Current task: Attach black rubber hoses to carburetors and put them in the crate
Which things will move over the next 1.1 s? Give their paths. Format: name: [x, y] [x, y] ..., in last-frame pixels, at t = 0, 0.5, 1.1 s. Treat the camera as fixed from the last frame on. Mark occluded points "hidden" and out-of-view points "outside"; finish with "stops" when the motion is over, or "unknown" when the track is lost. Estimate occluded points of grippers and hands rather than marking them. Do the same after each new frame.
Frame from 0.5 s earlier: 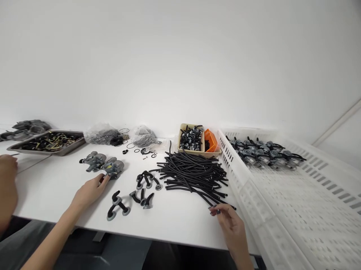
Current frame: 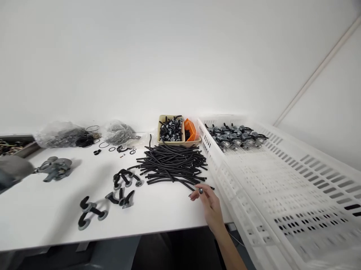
gray metal carburetor: [107, 191] [143, 212] [161, 198]

